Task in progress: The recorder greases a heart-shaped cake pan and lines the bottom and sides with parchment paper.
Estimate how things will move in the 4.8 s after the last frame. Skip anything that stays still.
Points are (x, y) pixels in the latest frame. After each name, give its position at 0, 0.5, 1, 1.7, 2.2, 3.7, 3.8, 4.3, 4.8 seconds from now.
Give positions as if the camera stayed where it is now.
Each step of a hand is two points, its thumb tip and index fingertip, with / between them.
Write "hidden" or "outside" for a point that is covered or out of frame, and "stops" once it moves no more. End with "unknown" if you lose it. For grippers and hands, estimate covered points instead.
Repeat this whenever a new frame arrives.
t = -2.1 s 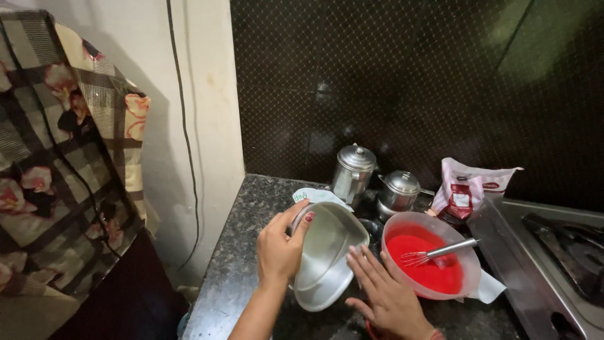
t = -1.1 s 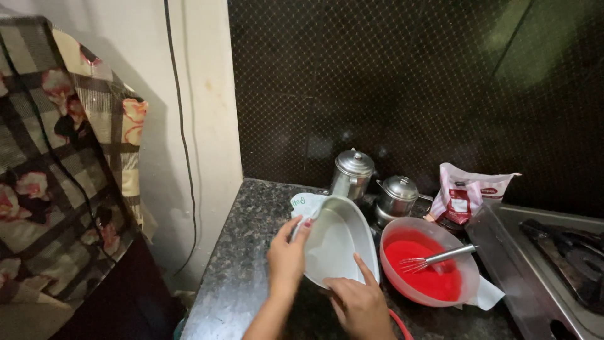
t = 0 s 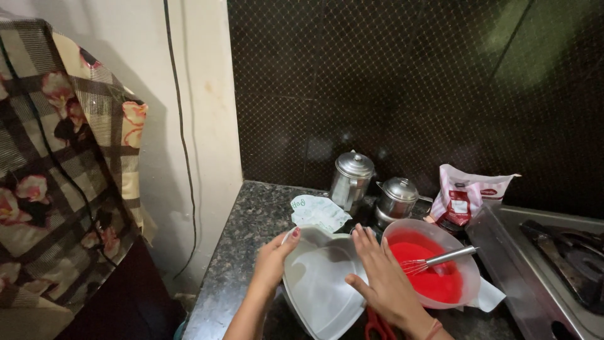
heart-shaped metal cake pan: (325, 280) (337, 285) (339, 267) (332, 274) (330, 270) (330, 258) (324, 258) (340, 260) (342, 279)
left hand: (294, 232)/(300, 235) (301, 234)/(312, 237) (289, 227)/(305, 235) (304, 234)/(308, 231) (310, 232)/(306, 227) (294, 231)/(296, 220) (286, 229)/(289, 219) (298, 234)/(300, 225) (315, 238)/(317, 233)
right hand: (346, 276)/(356, 231) (310, 288)/(319, 234) (303, 322)/(303, 275) (320, 295)/(329, 255) (333, 296)/(346, 264) (310, 331)/(312, 290) (326, 327)/(318, 300) (317, 316)/(311, 287) (326, 298)/(326, 250)

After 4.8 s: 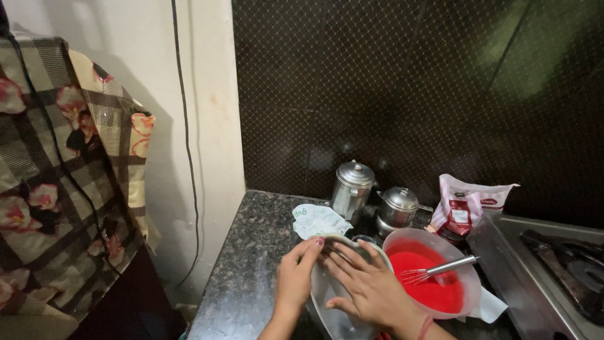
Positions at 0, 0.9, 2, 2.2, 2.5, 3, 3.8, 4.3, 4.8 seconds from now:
heart-shaped metal cake pan: (342, 283) (337, 268) (323, 288) (324, 290) (325, 287) (327, 289) (327, 279) stops
heart-shaped parchment paper with green print: (321, 222) (321, 222) (321, 222) (321, 222) (321, 222) (321, 222) (321, 222) (321, 222) (330, 243)
left hand: (315, 244)/(318, 239) (307, 239)/(302, 230) (285, 258)/(289, 263) (286, 259)/(286, 265) (287, 259)/(284, 268) (324, 265)/(311, 244) (335, 273)/(315, 244) (313, 236)/(300, 229) (296, 239)/(297, 230)
right hand: (326, 302)/(326, 255) (342, 315)/(340, 303) outside/(335, 337) outside/(340, 335) outside/(340, 332) (330, 300)/(346, 266) (335, 304)/(350, 271) (337, 304)/(351, 272) (349, 295)/(357, 269)

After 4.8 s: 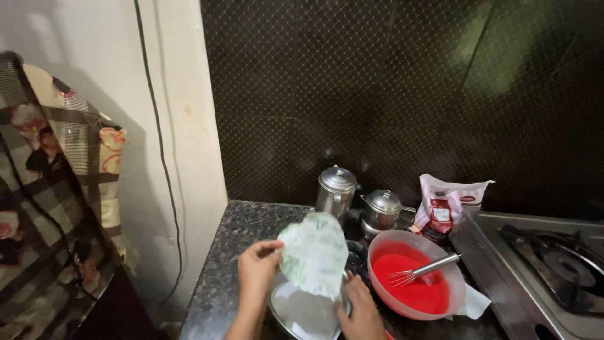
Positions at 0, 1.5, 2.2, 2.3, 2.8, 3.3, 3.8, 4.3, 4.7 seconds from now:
heart-shaped parchment paper with green print: (313, 255) (313, 294) (315, 292) (315, 293) (311, 300) stops
left hand: (280, 251)/(280, 242) (288, 289)/(286, 288) (280, 262)/(282, 261) stops
right hand: (337, 303)/(343, 276) (315, 339)/(306, 290) (296, 325)/(286, 295) (296, 326)/(285, 296) (302, 311)/(312, 278) (299, 315)/(317, 278) (307, 305)/(319, 273) (307, 303)/(310, 293) (312, 330)/(305, 327)

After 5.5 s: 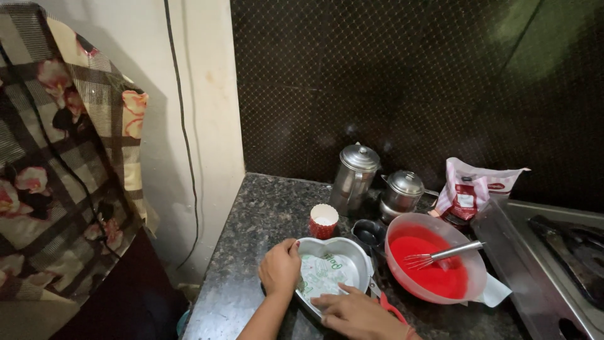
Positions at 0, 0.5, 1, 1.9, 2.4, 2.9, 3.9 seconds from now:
right hand: (327, 320)/(325, 321) (325, 311)/(329, 265) (346, 260)/(346, 261) (341, 260)/(345, 258) (345, 259)/(345, 257) (342, 262)/(344, 259) (347, 251)/(350, 240)

